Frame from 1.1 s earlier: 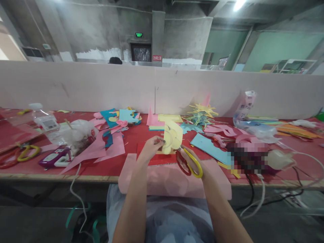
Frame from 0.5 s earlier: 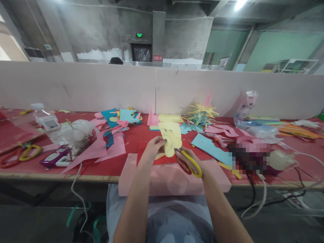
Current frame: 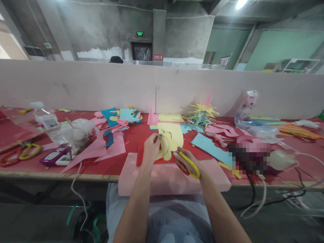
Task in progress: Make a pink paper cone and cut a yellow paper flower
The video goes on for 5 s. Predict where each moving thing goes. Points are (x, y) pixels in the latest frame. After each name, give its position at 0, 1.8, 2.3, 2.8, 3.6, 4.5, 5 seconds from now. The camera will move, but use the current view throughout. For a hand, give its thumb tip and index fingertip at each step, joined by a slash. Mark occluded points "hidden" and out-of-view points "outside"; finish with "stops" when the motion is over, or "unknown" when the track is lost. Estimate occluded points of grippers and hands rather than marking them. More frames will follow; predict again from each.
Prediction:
yellow paper flower: (167, 146) (174, 143) (174, 142) (173, 144) (169, 147) stops
yellow paper sheet: (172, 132) (169, 129) (171, 128) (173, 130) (178, 133) (180, 134) (181, 134)
left hand: (161, 136)/(162, 140) (166, 138)/(165, 145) (167, 137)/(166, 144) (166, 138)/(165, 144) stops

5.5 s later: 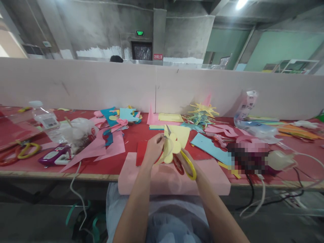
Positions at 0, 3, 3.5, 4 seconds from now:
red and yellow handled scissors: (182, 159) hidden (186, 155) (190, 154)
yellow paper sheet: (181, 134) (181, 138) (182, 139) (181, 141)
left hand: (165, 139)/(164, 143) (168, 137)/(168, 139) (168, 138)/(168, 140) (170, 136)/(171, 140)

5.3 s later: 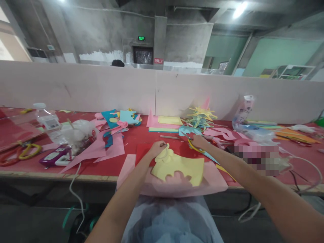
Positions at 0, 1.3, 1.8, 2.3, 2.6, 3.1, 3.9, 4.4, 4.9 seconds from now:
yellow paper flower: (165, 155) (163, 153) (160, 144) (161, 145) (161, 145) (163, 135) stops
yellow paper sheet: (184, 167) hidden hidden (175, 123) (175, 125) (181, 127) stops
left hand: (167, 145)/(166, 148) (163, 142)/(163, 144) (156, 135)/(157, 136) (158, 136)/(158, 137) (158, 136)/(158, 137) (155, 135)/(155, 136) (158, 137)/(158, 138) (158, 137)/(158, 139) (154, 133)/(154, 134)

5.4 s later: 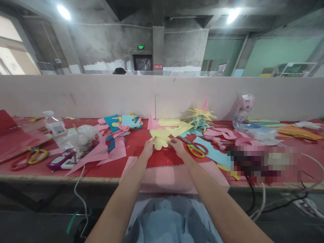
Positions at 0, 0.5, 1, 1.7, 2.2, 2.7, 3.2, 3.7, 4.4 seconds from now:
right hand: (168, 142)/(169, 142) (170, 141)/(169, 140) (171, 140)/(170, 141) (169, 141)/(171, 143) (169, 142)/(167, 140) (171, 139)/(170, 141) (171, 140)/(170, 142) (171, 139)/(172, 142) (173, 137)/(177, 144)

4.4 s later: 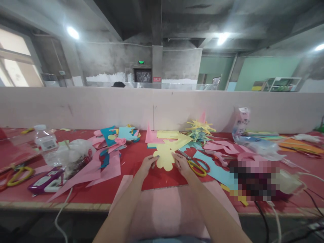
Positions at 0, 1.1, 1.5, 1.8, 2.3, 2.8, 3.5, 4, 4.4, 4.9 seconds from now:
yellow paper flower: (165, 157) (162, 160) (163, 161) (164, 160) (163, 157) (162, 166) stops
pink paper cone: (149, 135) (149, 135) (149, 135) (149, 135) (149, 135) (149, 135) (149, 135) (149, 135) (149, 135) (158, 145)
left hand: (159, 156)/(157, 160) (156, 152)/(161, 155) (162, 161)/(160, 160) (159, 158)/(158, 159) (145, 151)/(153, 154) (148, 152)/(153, 155) (154, 161)/(155, 155) stops
right hand: (173, 153)/(176, 160) (169, 159)/(169, 158) (168, 161)/(168, 153) (169, 159)/(170, 155) (173, 160)/(170, 157) (164, 184)/(161, 171) (160, 158)/(159, 160) (146, 128)/(147, 122) (146, 128)/(148, 124) (155, 156)/(152, 145)

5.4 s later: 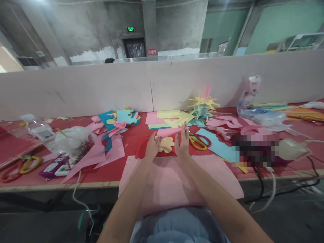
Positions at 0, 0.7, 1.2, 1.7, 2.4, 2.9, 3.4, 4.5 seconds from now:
pink paper cone: (167, 132) (160, 132) (164, 130) (168, 127) (166, 128) (155, 136) (160, 132) (162, 133)
left hand: (161, 137)/(157, 132) (154, 136)/(155, 131) (159, 137)/(160, 135) (161, 137)/(161, 134) (160, 134)/(162, 131) (160, 135)/(161, 131) (165, 138)/(162, 133) (166, 142)/(162, 135)
right hand: (179, 136)/(184, 124) (169, 135)/(165, 133) (172, 137)/(171, 131) unknown

